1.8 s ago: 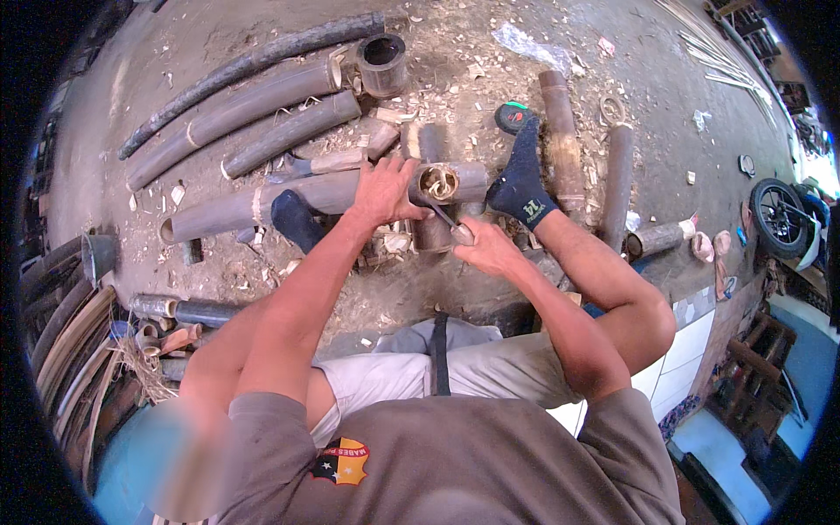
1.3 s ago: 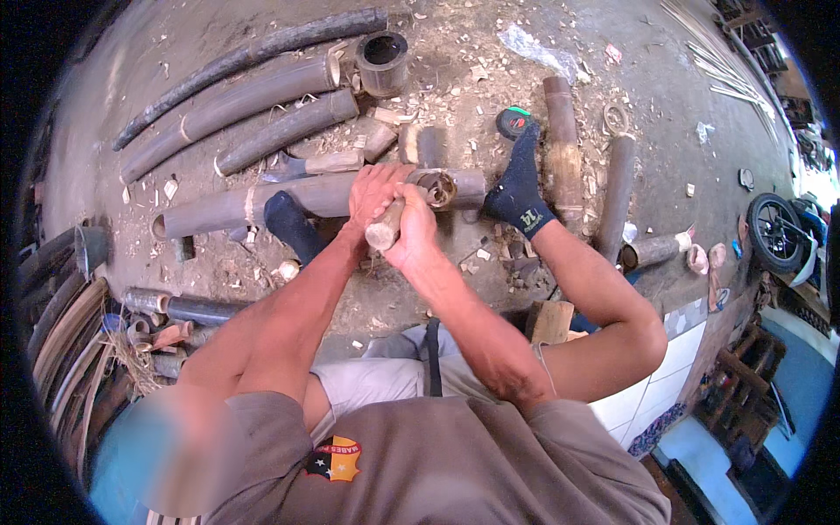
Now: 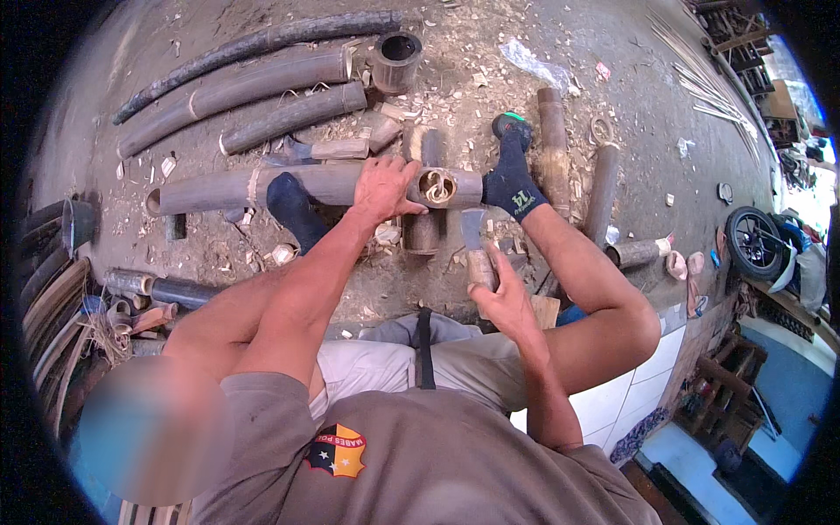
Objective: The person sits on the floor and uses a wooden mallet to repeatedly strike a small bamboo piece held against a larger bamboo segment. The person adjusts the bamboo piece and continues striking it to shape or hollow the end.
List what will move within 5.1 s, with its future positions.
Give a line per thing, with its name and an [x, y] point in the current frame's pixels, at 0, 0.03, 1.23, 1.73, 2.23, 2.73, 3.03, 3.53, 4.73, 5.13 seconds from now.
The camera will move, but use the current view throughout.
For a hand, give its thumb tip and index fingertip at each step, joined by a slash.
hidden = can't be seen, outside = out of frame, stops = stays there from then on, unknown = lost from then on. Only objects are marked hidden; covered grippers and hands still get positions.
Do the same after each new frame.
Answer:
curved carving knife with wooden handle: [476, 252] [477, 251] [472, 198] [438, 264] [420, 294] [420, 294] [420, 294] [420, 294] hidden hidden
bamboo mallet with frayed middle: [553, 152] [553, 152] [553, 152] [553, 152] [553, 152] [554, 149] [555, 149] [554, 148] [651, 169] [598, 255]
wide chisel with wooden handle: [325, 150] [325, 150] [325, 150] [325, 150] [325, 150] [337, 147] [334, 145] [336, 137] [455, 290] [489, 223]
left hand: [421, 213]/[417, 168] [420, 213]/[417, 168] [451, 194]/[414, 166] [415, 180]/[414, 158] [373, 141]/[366, 123] [353, 165]/[349, 138] [350, 164]/[344, 137] [352, 152]/[346, 128] [447, 300]/[463, 279] [489, 231]/[507, 220]
right hand: [473, 285]/[489, 247] [475, 285]/[492, 245] [467, 219]/[476, 210] [440, 286]/[455, 267] [483, 208]/[493, 191] [543, 184]/[562, 175] [542, 186]/[564, 172] [545, 183]/[566, 172] [603, 217]/[617, 193] [545, 319]/[579, 282]

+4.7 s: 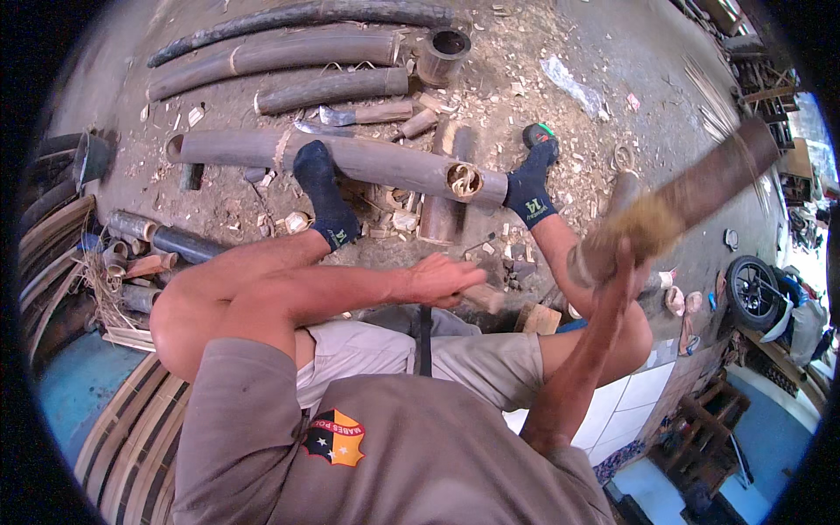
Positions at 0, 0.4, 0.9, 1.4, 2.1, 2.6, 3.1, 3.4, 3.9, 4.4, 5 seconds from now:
bamboo mallet with frayed middle: [672, 203] [611, 276] [595, 277] [557, 285] [585, 307] [555, 264] [579, 255] [613, 209] [618, 157] [569, 132] [565, 153]
wide chisel with wooden handle: [466, 289] [515, 226] [503, 215] [513, 209] [518, 204] [512, 195] [453, 206] [504, 95] [503, 109] [520, 122] [533, 136]
left hand: [454, 299]/[473, 281] [510, 237]/[530, 229] [504, 227]/[522, 216] [511, 217]/[524, 205] [510, 211]/[525, 197] [502, 205]/[519, 192] [447, 218]/[463, 201] [504, 108]/[489, 109] [507, 130]/[492, 138] [520, 152]/[501, 149] [522, 166]/[504, 154]
right hand: [622, 241]/[636, 222] [552, 330]/[588, 301] [523, 324]/[560, 304] [507, 308]/[524, 292] [568, 308]/[547, 291] [531, 287]/[526, 278] [554, 279]/[557, 268] [592, 249]/[587, 226] [610, 199]/[611, 185] [587, 164]/[593, 130] [589, 174]/[600, 149]

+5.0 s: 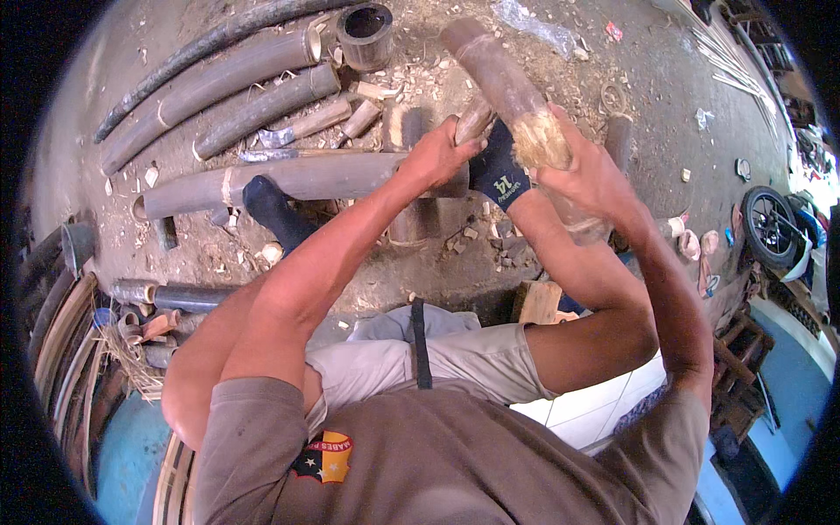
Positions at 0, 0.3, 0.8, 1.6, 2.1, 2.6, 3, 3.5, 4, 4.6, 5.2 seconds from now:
bamboo mallet with frayed middle: [528, 121] [533, 133] [563, 133] [536, 150] [547, 213] [530, 202] [530, 201] [532, 199] [619, 214] [625, 281] [612, 242]
wide chisel with wooden handle: [465, 134] [469, 139] [448, 142] [308, 162] [299, 132] [285, 149] stops
narrow chisel with wooden handle: [358, 119] [358, 119] [358, 119] [358, 119] [358, 119] [367, 112] [293, 58] [317, 20] [300, 38] [502, 201] [481, 181]
left hand: [484, 141]/[462, 128] [489, 150]/[467, 136] [460, 144]/[447, 135] [363, 109]/[352, 108] [341, 132]/[328, 113] [371, 127]/[360, 111] [309, 38]/[286, 43] [321, 4]/[293, 12] [277, 26]/[263, 35] [526, 213]/[527, 178] [514, 197]/[500, 171]
right hand: [562, 142]/[574, 105] [577, 139]/[594, 103] [570, 180]/[587, 124] [543, 212]/[564, 138] [538, 262]/[557, 221] [522, 249]/[536, 212] [520, 246]/[540, 206] [518, 251]/[548, 208] [554, 291]/[585, 243] [574, 351]/[582, 288] [572, 317]/[585, 265]

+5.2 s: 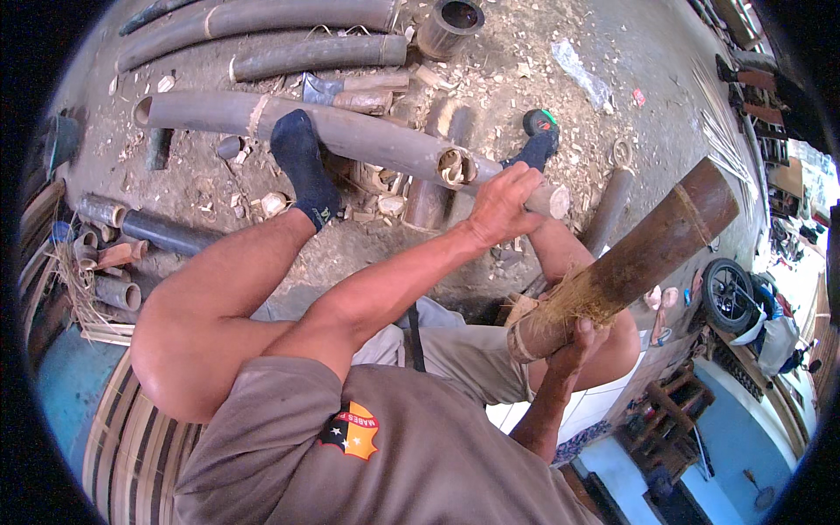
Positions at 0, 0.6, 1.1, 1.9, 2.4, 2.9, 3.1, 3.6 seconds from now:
bamboo mallet with frayed middle: [622, 265] [633, 239] [682, 307] [607, 259] [664, 259] [608, 257] [573, 223] [592, 266]
narrow chisel with wooden handle: [520, 190] [512, 183] [509, 179] [527, 179] [511, 177] [505, 179] [482, 148] [539, 216]
left hand: [540, 212]/[538, 186] [537, 191]/[529, 174] [533, 189]/[525, 171] [552, 192]/[551, 167] [539, 186]/[529, 172] [524, 187]/[519, 167] [503, 163]/[492, 138] [542, 226]/[556, 197]
right hand: [585, 320]/[591, 282] [579, 286]/[601, 266] [564, 277]/[579, 259] [575, 298]/[589, 272] [589, 292]/[608, 269] [555, 281]/[586, 248] [539, 276]/[570, 243] [554, 310]/[585, 280]

